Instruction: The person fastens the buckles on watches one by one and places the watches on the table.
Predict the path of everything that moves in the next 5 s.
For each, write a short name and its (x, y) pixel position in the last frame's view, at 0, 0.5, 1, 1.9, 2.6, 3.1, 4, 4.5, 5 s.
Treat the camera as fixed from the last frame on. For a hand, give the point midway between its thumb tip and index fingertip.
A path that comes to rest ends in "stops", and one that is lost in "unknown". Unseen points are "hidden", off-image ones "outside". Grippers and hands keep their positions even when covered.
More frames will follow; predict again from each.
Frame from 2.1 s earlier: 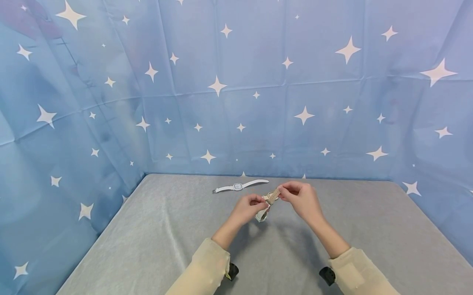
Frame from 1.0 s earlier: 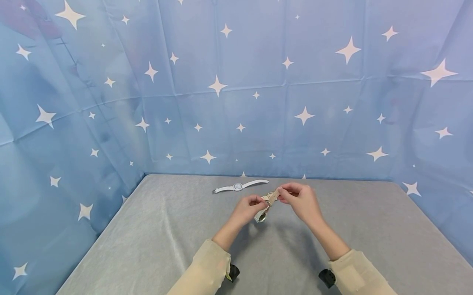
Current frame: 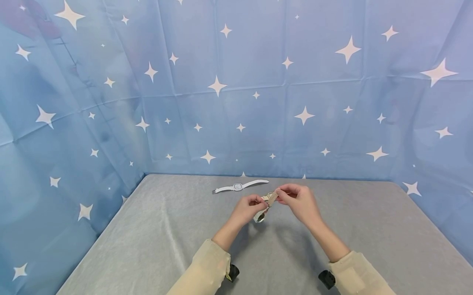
right hand: (282, 191) (279, 193) (276, 195) (272, 201) (276, 203) (277, 201) (278, 201) (279, 205) (275, 202)

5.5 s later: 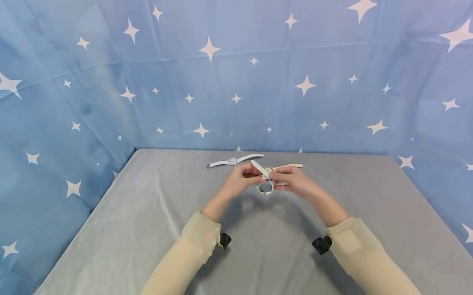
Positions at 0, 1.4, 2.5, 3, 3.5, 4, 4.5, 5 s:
pale green wristwatch: (265, 183) (263, 169) stops
left hand: (270, 178) (270, 162) stops
right hand: (275, 176) (274, 160) (272, 156) (272, 155) (274, 156) (276, 157) (277, 159) (278, 161)

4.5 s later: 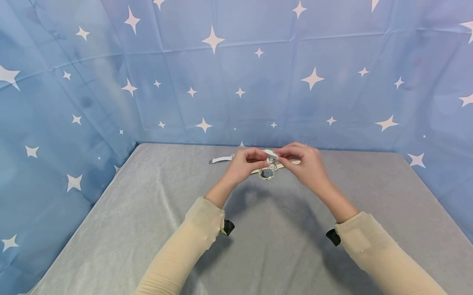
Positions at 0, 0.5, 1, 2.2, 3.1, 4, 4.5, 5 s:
right hand: (282, 156) (283, 158) (285, 159) (287, 162) (281, 165) (278, 165) (280, 167) (281, 168)

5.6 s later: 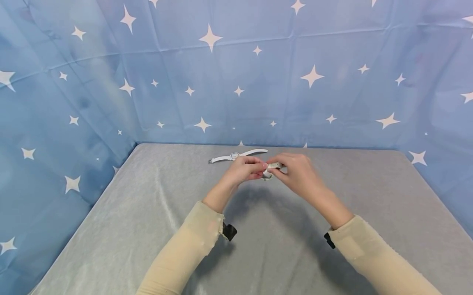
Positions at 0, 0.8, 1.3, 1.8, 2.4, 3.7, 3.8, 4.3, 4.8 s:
left hand: (273, 166) (263, 165) (262, 166) (265, 165) (269, 169) (271, 171) (271, 171) stops

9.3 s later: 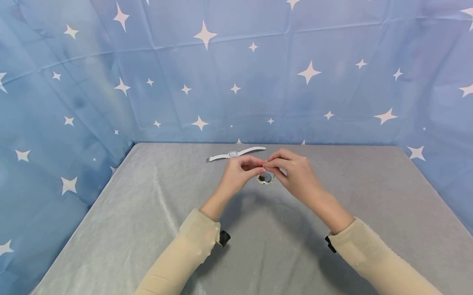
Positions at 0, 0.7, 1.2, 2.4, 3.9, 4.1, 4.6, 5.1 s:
pale green wristwatch: (265, 176) (266, 171) (264, 168) (272, 162) (258, 159) (253, 158) (239, 157) (228, 158)
left hand: (272, 168) (268, 164) (264, 161) (268, 160) (257, 158) (252, 157) (239, 158) (228, 158)
right hand: (273, 169) (276, 162) (275, 167) (286, 158) (271, 155) (266, 154) (252, 154) (240, 156)

